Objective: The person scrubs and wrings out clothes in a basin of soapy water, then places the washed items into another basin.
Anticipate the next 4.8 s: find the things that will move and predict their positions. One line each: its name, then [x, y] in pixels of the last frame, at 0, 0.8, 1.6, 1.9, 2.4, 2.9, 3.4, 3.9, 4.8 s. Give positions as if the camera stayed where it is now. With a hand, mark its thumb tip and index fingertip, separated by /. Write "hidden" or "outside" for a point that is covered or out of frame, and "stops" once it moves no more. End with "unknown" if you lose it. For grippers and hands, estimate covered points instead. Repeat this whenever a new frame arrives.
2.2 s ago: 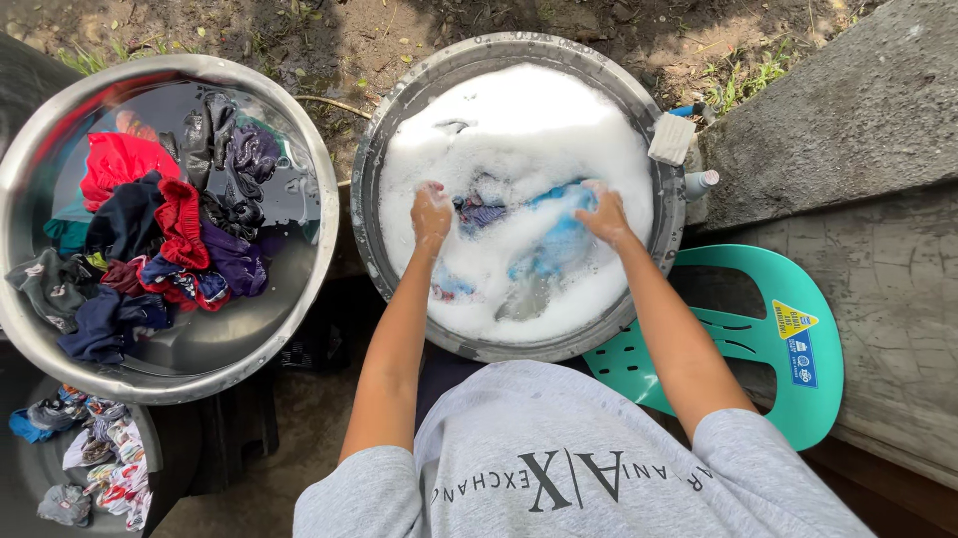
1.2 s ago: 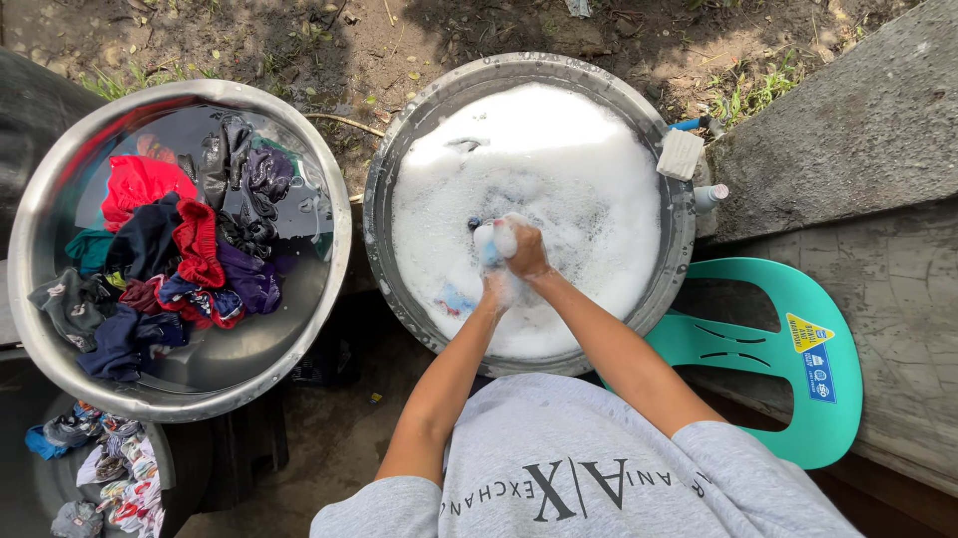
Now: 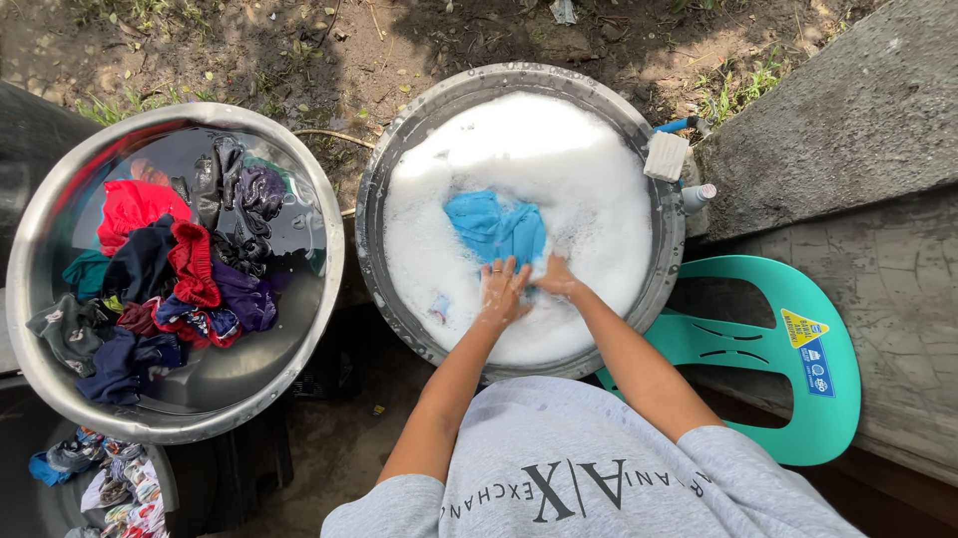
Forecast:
blue garment: [498, 229] [497, 208] [510, 185] [541, 160] [526, 175] [523, 171] [483, 209] [473, 204] [495, 209]
white soap bar: [666, 155] [666, 155] [666, 155] [666, 155] [665, 142] [664, 130] [500, 188] [477, 172] hidden
left hand: [523, 292]/[520, 261] [499, 146]/[498, 145] [432, 140]/[438, 137] [440, 160]/[443, 162] [527, 138]/[543, 158] [513, 138]/[533, 143] [483, 179]/[500, 172] [472, 172]/[493, 162] [507, 213]/[503, 160]
right hand: [520, 273]/[535, 236] [496, 205]/[500, 186] [631, 156]/[590, 157] [628, 133]/[637, 124] [588, 87]/[594, 52] [637, 166]/[630, 122] [478, 200]/[478, 178] [458, 188]/[461, 170] [566, 142]/[533, 156]

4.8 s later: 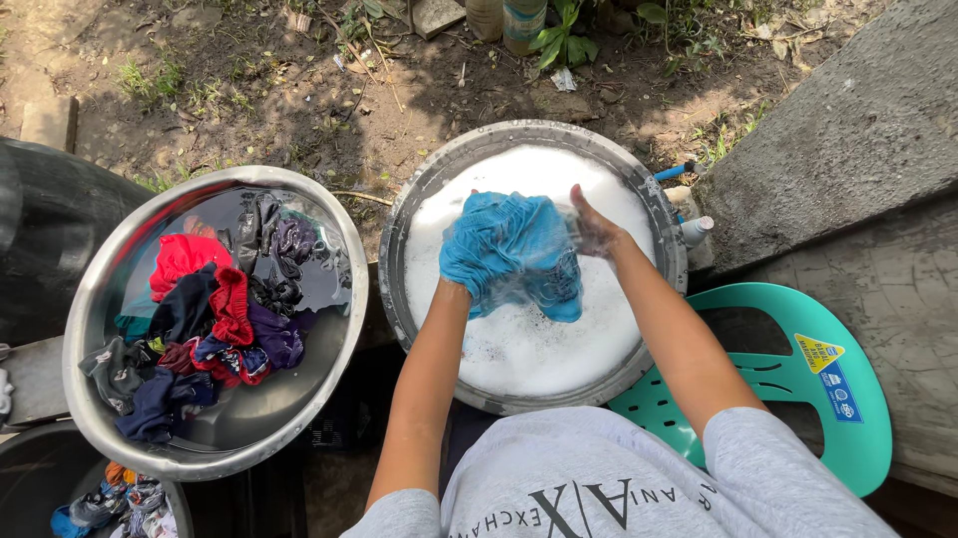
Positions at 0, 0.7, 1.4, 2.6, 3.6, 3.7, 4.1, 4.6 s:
blue garment: [509, 251] [522, 244] [513, 236] [577, 231] [524, 234] [503, 236] [478, 266] [458, 265]
white soap bar: hidden [490, 272] [485, 265] [667, 189] [650, 191] stops
left hand: [520, 254]/[514, 207] [491, 231]/[517, 224] [476, 234]/[501, 234] [556, 213]/[583, 212] [493, 203]/[521, 200] [442, 211]/[474, 201] [457, 240]/[471, 233] [438, 257]/[446, 243]
right hand: [572, 190]/[542, 205] [481, 295]/[486, 274] [471, 268]/[474, 245] [639, 203]/[670, 160] [572, 251]/[564, 243] [579, 218]/[571, 219] [448, 241]/[460, 245] [473, 244]/[473, 247]

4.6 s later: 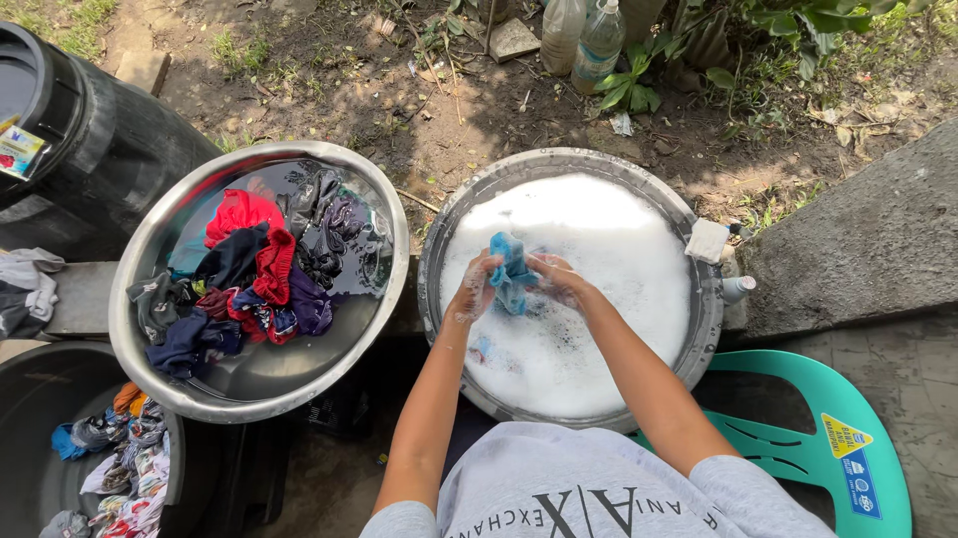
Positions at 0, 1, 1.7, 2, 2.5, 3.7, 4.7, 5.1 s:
blue garment: [510, 272] [518, 270] [544, 292] [538, 257] [537, 252] [541, 260] [548, 290] [561, 277]
left hand: [497, 259]/[505, 248] [471, 231]/[484, 228] [531, 240]/[543, 244] [508, 221]/[504, 216] [498, 209]/[515, 202] [510, 231]/[502, 217] [532, 227]/[550, 241] [526, 229]/[543, 241]
right hand: [528, 256]/[525, 259] [558, 275]/[557, 266] [558, 226]/[558, 242] [593, 218]/[594, 234] [564, 275]/[565, 267] [618, 217]/[613, 219] [535, 221]/[539, 215] [532, 240]/[534, 240]

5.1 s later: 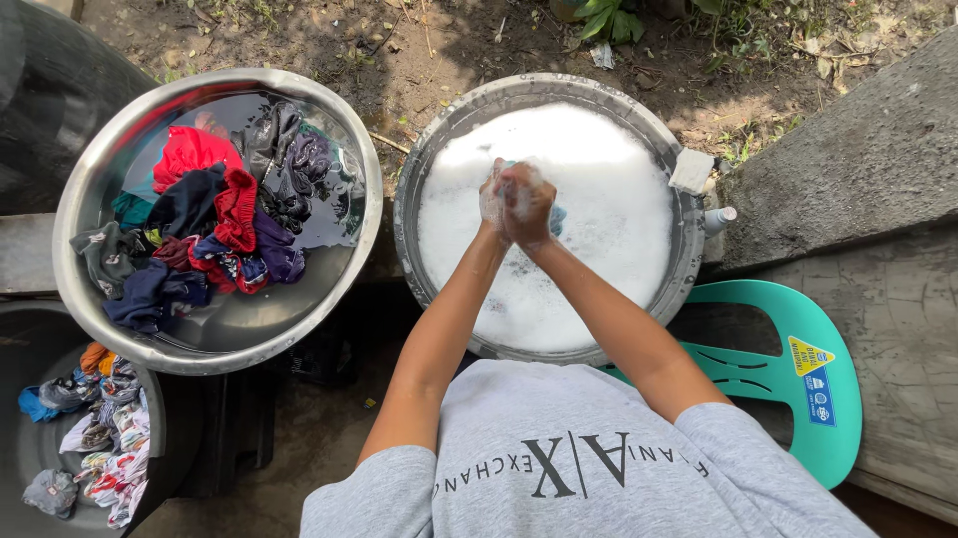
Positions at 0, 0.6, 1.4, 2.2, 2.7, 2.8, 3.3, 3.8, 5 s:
blue garment: [536, 209] [524, 187] [517, 215] [510, 194] [492, 217] [492, 220] [517, 213] [518, 216] [524, 224]
left hand: [498, 159]/[517, 172] [534, 187]/[516, 161] [510, 192]/[520, 189] [466, 178]/[484, 180] [453, 193]/[471, 188] [474, 194]/[489, 195] [488, 202]/[516, 202] [515, 203]/[518, 193] [507, 218]/[517, 211]
right hand: [505, 169]/[507, 170] [530, 232]/[527, 185] [504, 198]/[517, 206] [546, 184]/[564, 158] [528, 224]/[529, 207] [509, 214]/[507, 202] [501, 212]/[502, 204] [550, 172]/[538, 195] [482, 217]/[489, 217]

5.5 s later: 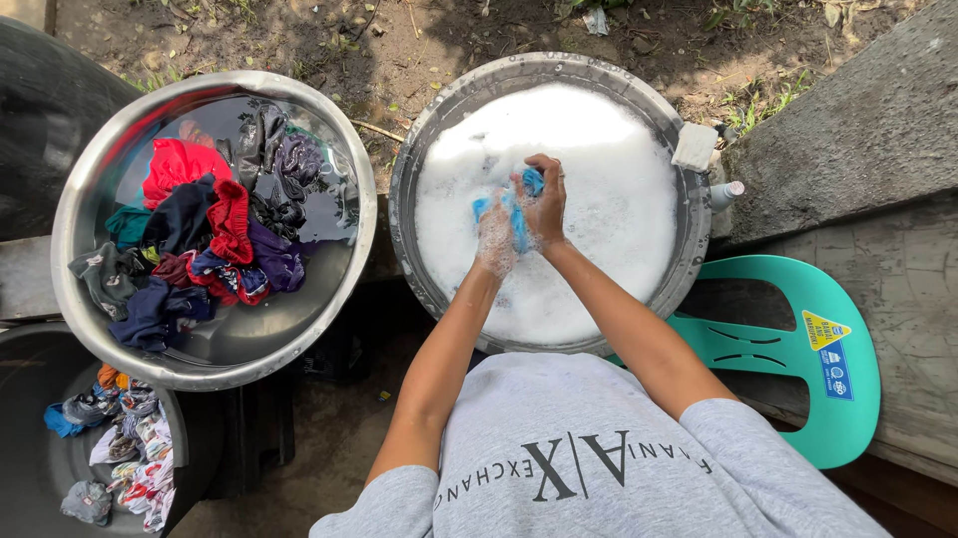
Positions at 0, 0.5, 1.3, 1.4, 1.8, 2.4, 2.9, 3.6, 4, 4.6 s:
blue garment: [513, 208] [512, 205] [514, 191] [510, 200] [547, 210] [517, 219] [528, 186] [549, 177] [522, 213] [538, 205]
left hand: [499, 195]/[516, 203] [499, 194]/[503, 187] [520, 209]/[518, 204] [521, 214]/[521, 206] [560, 250]/[569, 240] [497, 185]/[499, 182] [528, 230]/[516, 227] [449, 184]/[472, 173] [509, 179]/[544, 186] [483, 196]/[501, 188]
right hand: [513, 180]/[523, 176] [524, 184]/[528, 165] [519, 220]/[512, 219] [521, 217]/[511, 225] [551, 202]/[532, 204] [537, 205]/[539, 193] [539, 165]/[533, 152] [675, 134]/[663, 128] [530, 207]/[514, 201] [614, 185]/[612, 172]

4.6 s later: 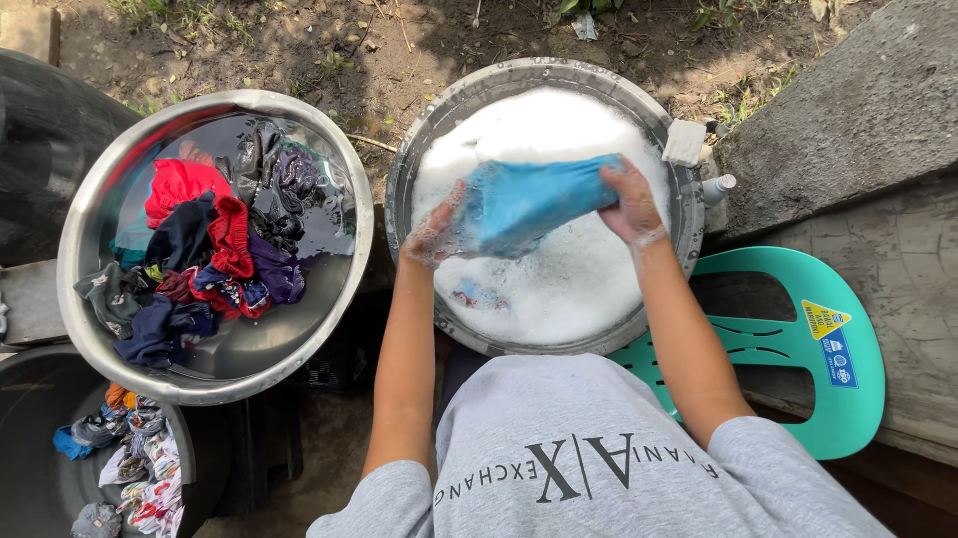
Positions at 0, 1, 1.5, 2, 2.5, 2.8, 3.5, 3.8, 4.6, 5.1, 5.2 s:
blue garment: [527, 202] [528, 222] [518, 186] [514, 206] [511, 201] [525, 200] [510, 247] [510, 241] [509, 221] [508, 225] [523, 214]
left hand: [471, 195]/[489, 187] [500, 191]/[512, 193] [500, 190]/[511, 192] [505, 182]/[515, 181] [506, 181]/[515, 179] [478, 182]/[484, 179] [504, 281]/[500, 276] [506, 296]/[499, 297] [463, 194]/[489, 199] [498, 197]/[518, 201] [498, 196]/[515, 199]
right hand: [600, 178]/[599, 165] [474, 231]/[476, 201] [502, 191]/[522, 166] [497, 200]/[512, 179] [501, 185]/[507, 183] [594, 164]/[589, 171] [530, 272]/[536, 267] [519, 279]/[526, 272] [513, 223]/[522, 213] [493, 210]/[504, 214] [505, 190]/[518, 195]

